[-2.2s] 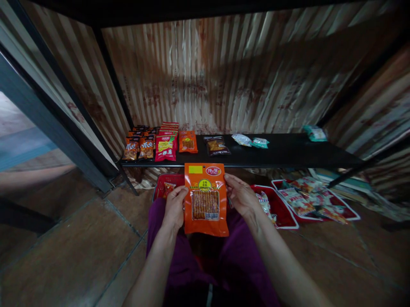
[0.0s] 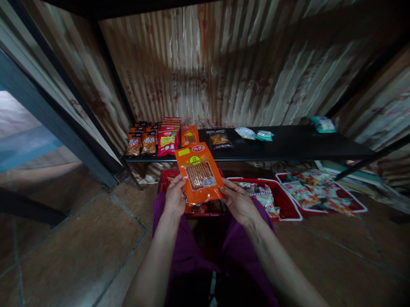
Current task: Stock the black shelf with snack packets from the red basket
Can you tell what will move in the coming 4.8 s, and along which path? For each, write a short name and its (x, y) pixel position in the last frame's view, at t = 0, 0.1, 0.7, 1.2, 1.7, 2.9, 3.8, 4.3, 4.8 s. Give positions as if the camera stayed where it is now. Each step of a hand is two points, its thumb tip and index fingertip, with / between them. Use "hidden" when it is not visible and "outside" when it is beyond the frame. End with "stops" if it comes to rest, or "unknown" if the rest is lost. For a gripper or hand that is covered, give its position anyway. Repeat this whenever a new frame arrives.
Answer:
orange snack stick packet: (200, 173) (201, 173) (205, 170) (206, 170) (210, 165) (216, 173) (211, 177) (204, 169) (200, 161)
left hand: (188, 180)/(185, 175) (190, 181)/(187, 174) (199, 187)/(194, 173) (202, 188)/(199, 174) (205, 198)/(211, 183) (197, 186)/(193, 177) (198, 187)/(195, 182) (193, 177)/(191, 175) (191, 167)/(190, 167)
right hand: (219, 188)/(219, 179) (220, 187)/(221, 179) (223, 186)/(223, 175) (222, 187)/(218, 167) (208, 184)/(211, 168) (228, 173)/(219, 175) (220, 191)/(217, 179) (211, 178)/(209, 169) (207, 167)/(206, 162)

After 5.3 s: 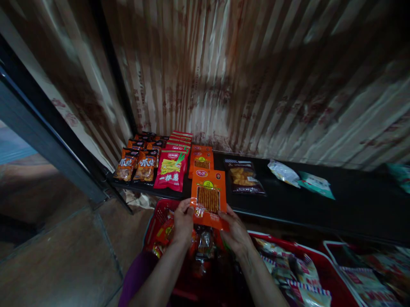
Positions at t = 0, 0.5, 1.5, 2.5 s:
orange snack stick packet: (208, 197) (205, 178) (203, 166) (201, 163)
left hand: (195, 206)/(194, 201) (194, 184)/(193, 180) (191, 173)/(193, 167) (201, 184)/(200, 172)
right hand: (217, 211)/(217, 199) (213, 188)/(216, 179) (210, 175)/(210, 167) (199, 161)/(199, 153)

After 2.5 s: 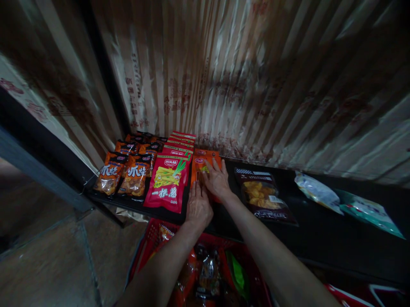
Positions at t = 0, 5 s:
orange snack stick packet: (205, 174) (207, 185)
right hand: (203, 171)/(204, 160) (219, 294)/(217, 300)

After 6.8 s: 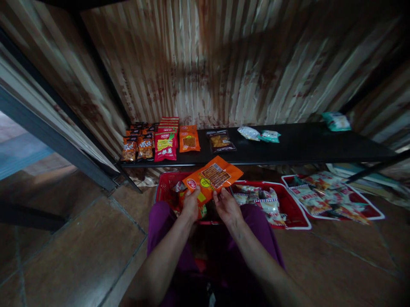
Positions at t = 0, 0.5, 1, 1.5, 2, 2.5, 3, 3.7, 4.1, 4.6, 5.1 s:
orange snack stick packet: (213, 178) (206, 179) (204, 193) (213, 188) (214, 188) (213, 186) (212, 191) (208, 186) (206, 184) (205, 176) (209, 175)
left hand: (201, 185)/(200, 184) (204, 178)/(203, 176) (207, 177)/(209, 175) (194, 164)/(193, 162) (201, 177)/(201, 172) (198, 174)/(197, 170) (200, 176)/(199, 174) (197, 179)/(197, 176) (193, 176)/(191, 174) (191, 170)/(190, 169) (202, 186)/(198, 168)
right hand: (220, 187)/(222, 189) (225, 181)/(227, 170) (218, 194)/(213, 188) (223, 187)/(223, 182) (225, 187)/(223, 181) (227, 183)/(223, 179) (226, 174)/(225, 173) (222, 172)/(223, 170) (220, 182)/(219, 176) (220, 187)/(219, 179) (223, 185)/(224, 178)

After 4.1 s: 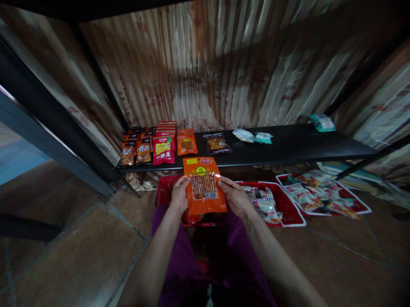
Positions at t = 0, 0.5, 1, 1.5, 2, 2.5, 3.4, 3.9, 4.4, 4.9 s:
orange snack stick packet: (204, 185) (203, 178) (208, 176) (205, 176) (204, 175) (210, 171) (208, 186) (203, 190) (204, 193) (206, 194)
left hand: (192, 178)/(190, 176) (190, 172)/(189, 171) (201, 187)/(196, 169) (201, 190)/(196, 170) (204, 190)/(200, 170) (209, 186)/(214, 180) (192, 170)/(190, 169) (189, 168)/(187, 169) (193, 172)/(193, 172) (195, 176)/(196, 175)
right hand: (218, 182)/(217, 177) (218, 188)/(217, 180) (221, 185)/(222, 178) (219, 185)/(223, 171) (216, 189)/(213, 172) (215, 186)/(212, 176) (223, 187)/(213, 188) (217, 196)/(213, 195) (219, 186)/(215, 182) (219, 177)/(219, 175)

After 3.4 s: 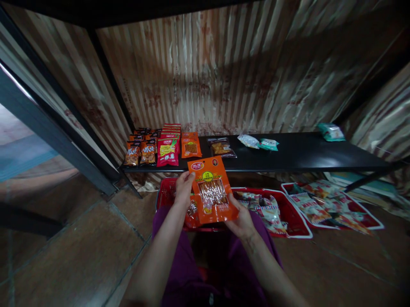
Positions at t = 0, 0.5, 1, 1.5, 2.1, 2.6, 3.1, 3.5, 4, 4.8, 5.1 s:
orange snack stick packet: (212, 190) (207, 195) (208, 197) (210, 198) (209, 197) (209, 196) (207, 187) (202, 179) (204, 178) stops
left hand: (196, 173)/(194, 172) (194, 172)/(192, 172) (198, 176)/(198, 175) (200, 180)/(201, 179) (199, 185)/(199, 184) (200, 187)/(200, 184) (200, 194)/(199, 190) (197, 188)/(195, 183) (202, 195)/(199, 183) (203, 197)/(199, 184) (204, 199)/(200, 186)
right hand: (228, 193)/(218, 193) (222, 201)/(217, 200) (224, 191)/(220, 186) (224, 182)/(224, 180) (220, 185)/(220, 181) (221, 186)/(221, 180) (219, 185)/(219, 178) (215, 197)/(215, 188) (215, 196)/(217, 188) (217, 196)/(218, 190) (216, 198)/(217, 192)

